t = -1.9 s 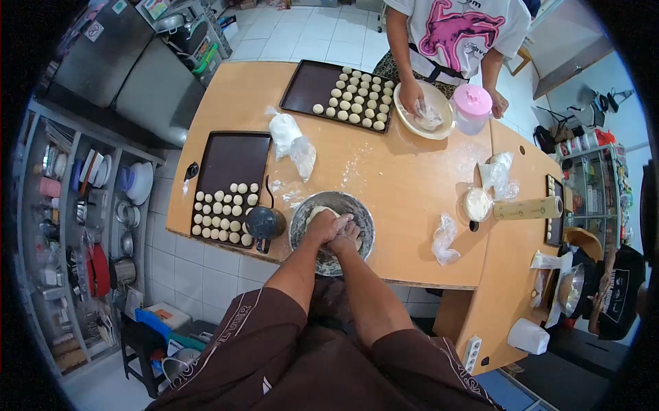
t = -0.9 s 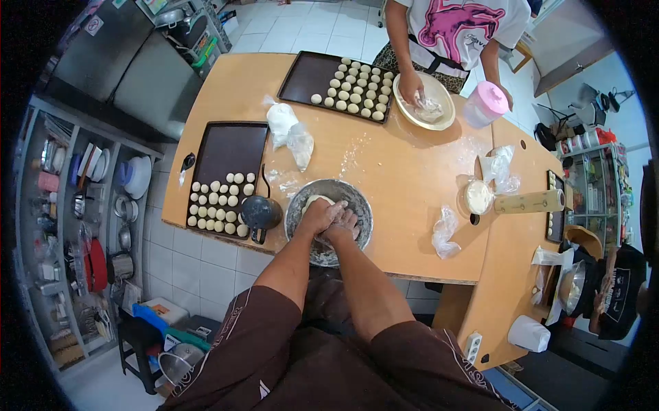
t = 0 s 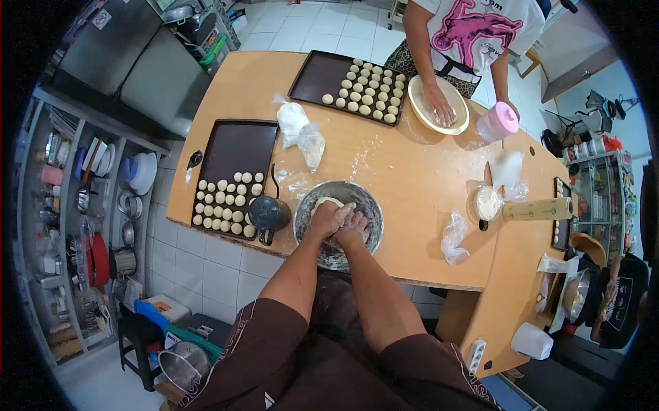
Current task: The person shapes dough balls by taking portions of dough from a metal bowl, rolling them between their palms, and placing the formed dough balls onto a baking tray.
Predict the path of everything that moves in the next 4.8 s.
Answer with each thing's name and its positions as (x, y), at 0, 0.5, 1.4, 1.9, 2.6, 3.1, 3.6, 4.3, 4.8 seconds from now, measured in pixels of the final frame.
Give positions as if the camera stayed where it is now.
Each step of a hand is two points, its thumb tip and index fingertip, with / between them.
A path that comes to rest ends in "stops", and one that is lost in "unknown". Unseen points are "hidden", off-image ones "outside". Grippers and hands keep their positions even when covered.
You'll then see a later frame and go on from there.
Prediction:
large lump of dough: (325, 204) (326, 203) (328, 204) (326, 204) (327, 203) (327, 204) (325, 203) (339, 226) (341, 234)
right hand: (327, 233)/(351, 206) (327, 237)/(351, 205) (326, 236)/(348, 205) (328, 238)/(349, 205) (328, 236)/(350, 206) (328, 238)/(347, 205) (332, 238)/(343, 207) (348, 240)/(350, 228) (348, 250)/(352, 249)

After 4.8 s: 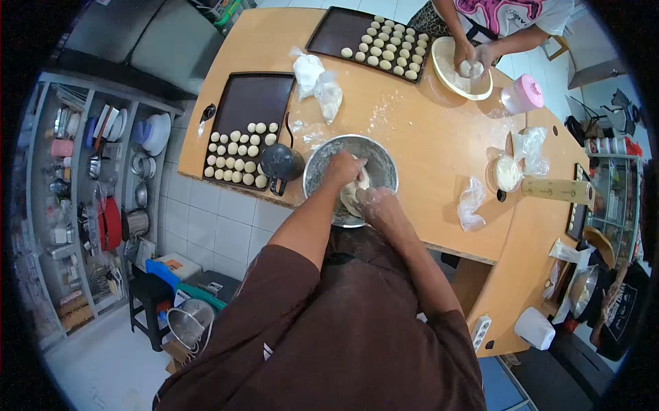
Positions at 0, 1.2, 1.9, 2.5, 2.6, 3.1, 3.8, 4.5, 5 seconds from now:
large lump of dough: (355, 187) (359, 192) (360, 197) (362, 195) (363, 195) (361, 197) (362, 193) (354, 175) (357, 173)
left hand: (365, 162)/(358, 175) (366, 162)/(355, 170) (368, 163)/(357, 170) (371, 166)/(361, 174) (371, 166)/(361, 174) (371, 165)/(363, 174) (372, 172)/(367, 180) (369, 210)/(380, 184) (372, 199)/(379, 189)
right hand: (361, 203)/(366, 202) (371, 215)/(368, 199) (375, 218)/(369, 207) (365, 201)/(378, 195) (363, 203)/(375, 201) (370, 203)/(380, 197) (371, 202)/(381, 196) (372, 204)/(380, 194) (373, 206)/(374, 200)

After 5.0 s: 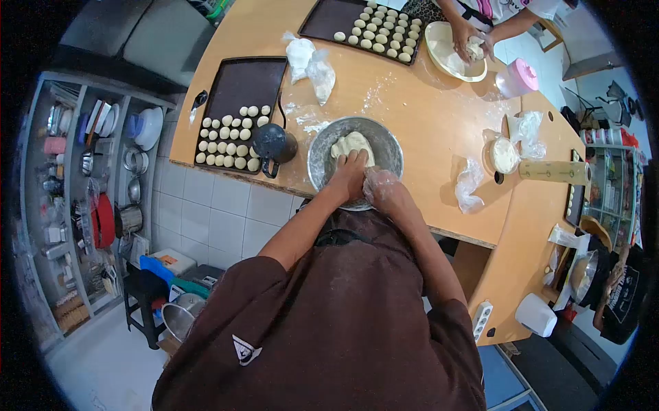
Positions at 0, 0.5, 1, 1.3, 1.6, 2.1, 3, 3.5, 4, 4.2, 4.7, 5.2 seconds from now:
large lump of dough: (352, 148) (351, 145) (351, 152) (350, 153) (335, 152) stops
small piece of dough: hidden (365, 174) (383, 173) (389, 172) (370, 177) hidden hidden hidden hidden hidden hidden hidden
left hand: (368, 179)/(375, 169) (368, 180)/(371, 164) (369, 192)/(367, 172) (372, 191)/(373, 162) (370, 144)/(399, 154) (361, 127)/(397, 134) (370, 137)/(409, 136) (368, 136)/(414, 130) (377, 155)/(415, 147) (368, 137)/(398, 132) (373, 152)/(402, 141) (367, 154)/(398, 146)
right hand: (369, 184)/(371, 179) (368, 182)/(369, 172) (383, 180)/(386, 172) (387, 175)/(389, 167) (373, 176)/(372, 172) (336, 215)/(358, 157) (370, 169)/(392, 120) (347, 186)/(356, 142) (356, 182)/(381, 136) (347, 189)/(361, 132) (328, 195)/(339, 143) (350, 164)/(366, 113)

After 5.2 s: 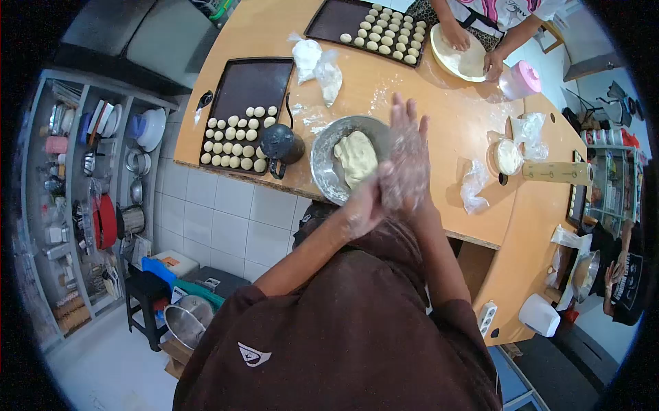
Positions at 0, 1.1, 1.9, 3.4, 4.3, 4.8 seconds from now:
left hand: (380, 154)/(409, 147) (375, 147)/(402, 142) (361, 150)/(389, 137) (342, 145)/(378, 125) (358, 180)/(412, 169) (316, 142)/(375, 134)
right hand: (363, 164)/(379, 113) (370, 159)/(392, 111) (358, 194)/(367, 142) (324, 230)/(304, 190) (338, 199)/(334, 152) (349, 203)/(346, 155)

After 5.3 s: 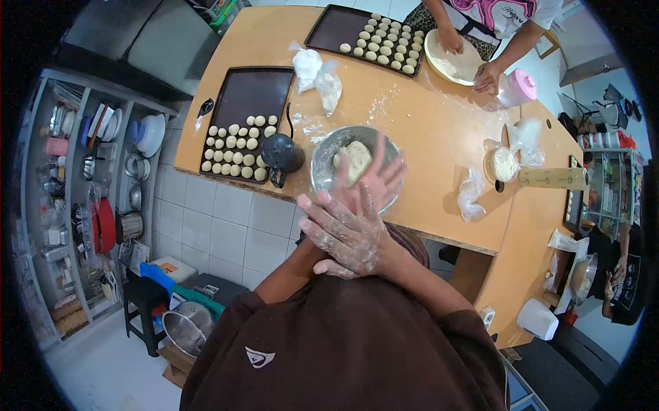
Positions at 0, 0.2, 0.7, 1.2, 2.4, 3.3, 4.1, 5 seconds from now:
left hand: (339, 148)/(384, 137) (323, 164)/(371, 149) (329, 147)/(381, 133) (337, 192)/(374, 132) (371, 167)/(395, 160) (353, 145)/(388, 127) (352, 146)/(390, 132) (359, 164)/(404, 157)
right hand: (321, 266)/(310, 209) (345, 209)/(351, 145) (327, 270)/(309, 207) (339, 236)/(324, 173) (370, 186)/(388, 128) (352, 222)/(352, 166) (333, 224)/(326, 181) (321, 227)/(307, 192)

